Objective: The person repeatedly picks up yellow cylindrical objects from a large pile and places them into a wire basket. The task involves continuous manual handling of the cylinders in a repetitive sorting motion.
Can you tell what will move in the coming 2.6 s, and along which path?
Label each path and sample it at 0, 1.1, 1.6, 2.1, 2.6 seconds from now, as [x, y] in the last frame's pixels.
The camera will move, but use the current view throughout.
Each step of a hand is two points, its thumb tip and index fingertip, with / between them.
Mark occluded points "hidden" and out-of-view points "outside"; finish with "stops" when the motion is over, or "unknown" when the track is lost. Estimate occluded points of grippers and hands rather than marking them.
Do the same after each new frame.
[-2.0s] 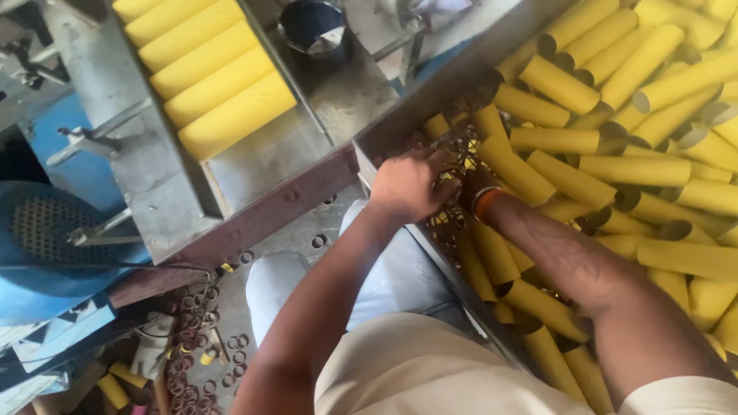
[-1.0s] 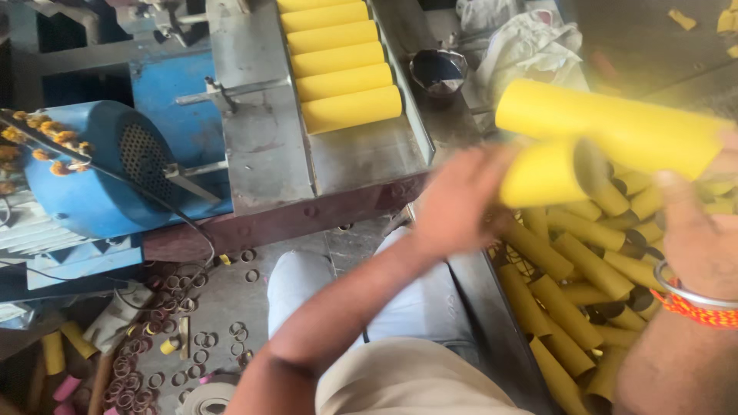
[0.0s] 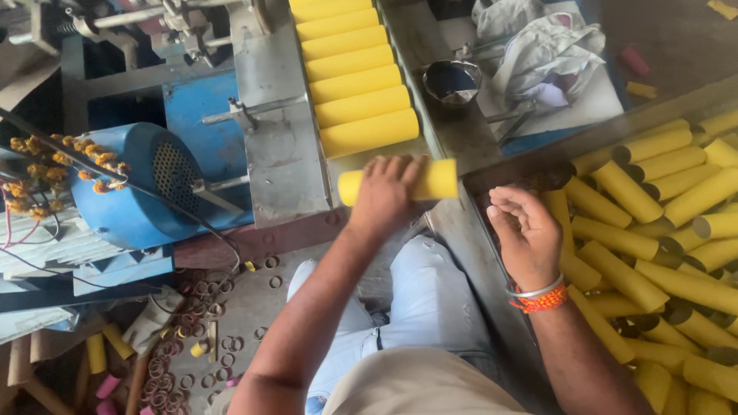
yellow cardboard tube: [398, 182] [364, 120] stops
pair of yellow cardboard tubes: hidden [539, 253] [585, 267] [549, 160] [375, 147]
left hand: [420, 197]/[423, 150] [525, 235]/[528, 216] [520, 240]/[519, 221] [510, 244]/[497, 190] [371, 189]/[358, 121]
right hand: [491, 214]/[497, 196] [557, 259]/[584, 257] [620, 270]/[650, 265] [626, 164]/[651, 128] [438, 127]/[438, 112]

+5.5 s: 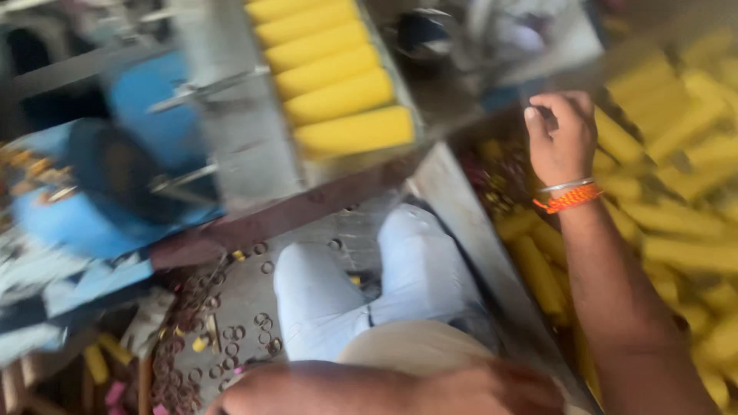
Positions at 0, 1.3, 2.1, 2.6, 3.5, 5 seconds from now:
pair of yellow cardboard tubes: hidden hidden [427, 120] [349, 127] [308, 81] [308, 81]
left hand: outside [513, 201]/[513, 182] [384, 199]/[325, 127] [354, 170]/[333, 93] [504, 193]/[500, 167] [333, 178]/[297, 155]
right hand: [529, 116]/[534, 109] [498, 206]/[497, 192] [490, 89]/[491, 86] [415, 79]/[422, 67] [493, 192]/[494, 166] [462, 86]/[464, 73]

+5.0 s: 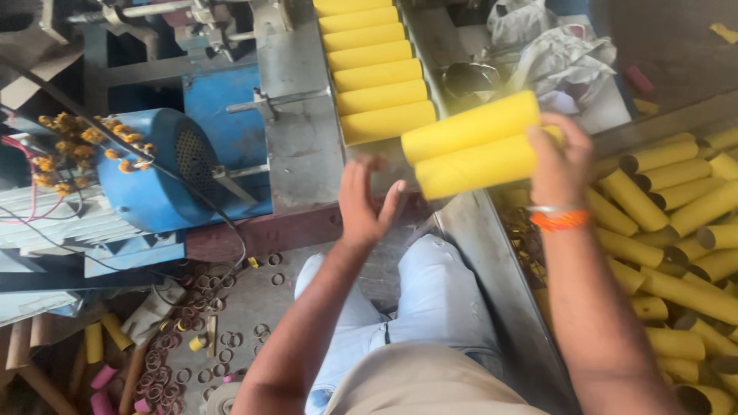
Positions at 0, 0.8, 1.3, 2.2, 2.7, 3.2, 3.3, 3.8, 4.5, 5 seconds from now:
pair of yellow cardboard tubes: [479, 145] [402, 137] [386, 107] stops
pair of yellow cardboard tubes: hidden hidden [588, 266] [581, 228] [543, 169] [401, 146] [404, 151] [391, 125] stops
pair of yellow cardboard tubes: hidden hidden hidden hidden hidden hidden hidden hidden [585, 307] [632, 186]
left hand: [408, 184]/[383, 158] [405, 173]/[386, 110] [547, 253]/[548, 227] [561, 238]/[564, 205] [432, 238]/[430, 235] [410, 192]/[394, 113] [403, 189]/[388, 118] [496, 208]/[498, 160] [539, 259]/[542, 237] [498, 279]/[496, 274]
right hand: [532, 131]/[535, 121] [616, 215]/[614, 213] [604, 275]/[635, 274] [620, 235]/[623, 225] [616, 169]/[631, 142] [441, 129]/[441, 112] [454, 132]/[455, 123] [553, 296]/[551, 288] [610, 296]/[620, 286] [705, 197]/[707, 183]

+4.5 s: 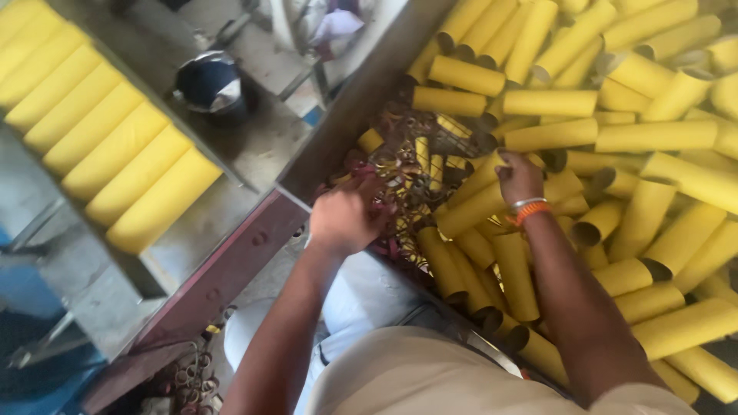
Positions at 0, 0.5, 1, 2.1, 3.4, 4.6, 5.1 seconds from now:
pair of yellow cardboard tubes: [479, 194] [396, 108] [307, 155] [105, 133] stops
pair of yellow cardboard tubes: hidden hidden hidden hidden [430, 147] [186, 192] [130, 177]
left hand: [388, 208]/[381, 183] [346, 269]/[345, 262] [219, 297]/[215, 293] [275, 204]/[238, 160] [379, 243]/[382, 223] [220, 232]/[150, 178] [317, 204]/[292, 157]
right hand: [495, 169]/[499, 155] [445, 96]/[443, 77] [325, 132]/[323, 106] [461, 163]/[461, 155] [471, 123]/[464, 105] [244, 142]/[237, 132] [461, 163]/[467, 155]

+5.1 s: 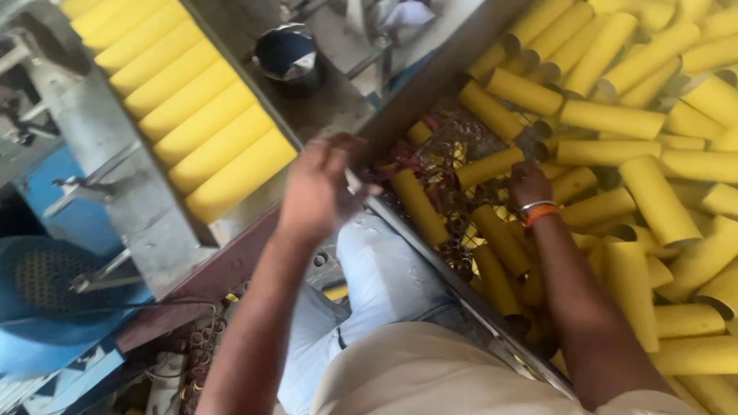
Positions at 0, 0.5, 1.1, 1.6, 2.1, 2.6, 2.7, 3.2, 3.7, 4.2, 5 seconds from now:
pair of yellow cardboard tubes: [489, 167] [471, 171] [451, 201] [437, 147] [257, 190] [253, 178] [249, 179] [197, 147] stops
left hand: [369, 191]/[353, 143] [420, 176]/[417, 158] [426, 174]/[418, 163] [339, 213]/[334, 196] [248, 262]/[183, 224] [273, 220]/[212, 163] [278, 209]/[222, 155] [430, 223]/[419, 197] [428, 216]/[419, 202] [431, 209]/[419, 194] [283, 211]/[203, 167]
right hand: [505, 173]/[512, 166] [489, 155]/[507, 130] [442, 175]/[433, 172] [511, 114]/[509, 77] [307, 140]/[295, 117] [396, 152]/[397, 138] [450, 162]/[451, 150] [469, 226]/[463, 218] [467, 246]/[450, 234] [469, 245]/[454, 240] [370, 72]/[366, 41]

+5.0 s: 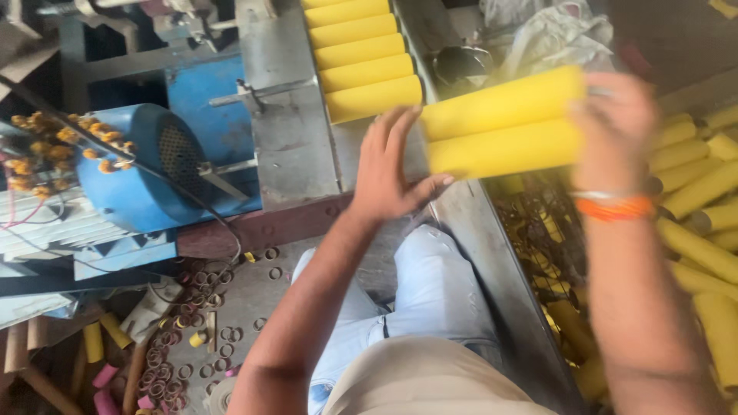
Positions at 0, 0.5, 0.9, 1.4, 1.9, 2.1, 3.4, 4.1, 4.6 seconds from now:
pair of yellow cardboard tubes: [502, 123] [410, 133] [428, 105] stops
pair of yellow cardboard tubes: hidden hidden hidden hidden hidden hidden [437, 107] [574, 138] [574, 138]
yellow cardboard tube: hidden hidden hidden hidden hidden hidden hidden [570, 309] [580, 299]
left hand: [445, 181]/[418, 118] [395, 181]/[387, 109] [500, 216]/[510, 166] [528, 243]/[522, 223] [532, 246]/[527, 224] [534, 245]/[525, 229] [410, 166]/[397, 97] [555, 277]/[564, 241] [532, 275]/[536, 244]
right hand: [573, 109]/[582, 87] [509, 136]/[515, 128] [591, 278]/[595, 268] [554, 301]/[545, 295] [547, 294]/[529, 288] [564, 264]/[546, 254] [459, 115]/[452, 103] [560, 327]/[562, 310] [546, 328]/[539, 307]

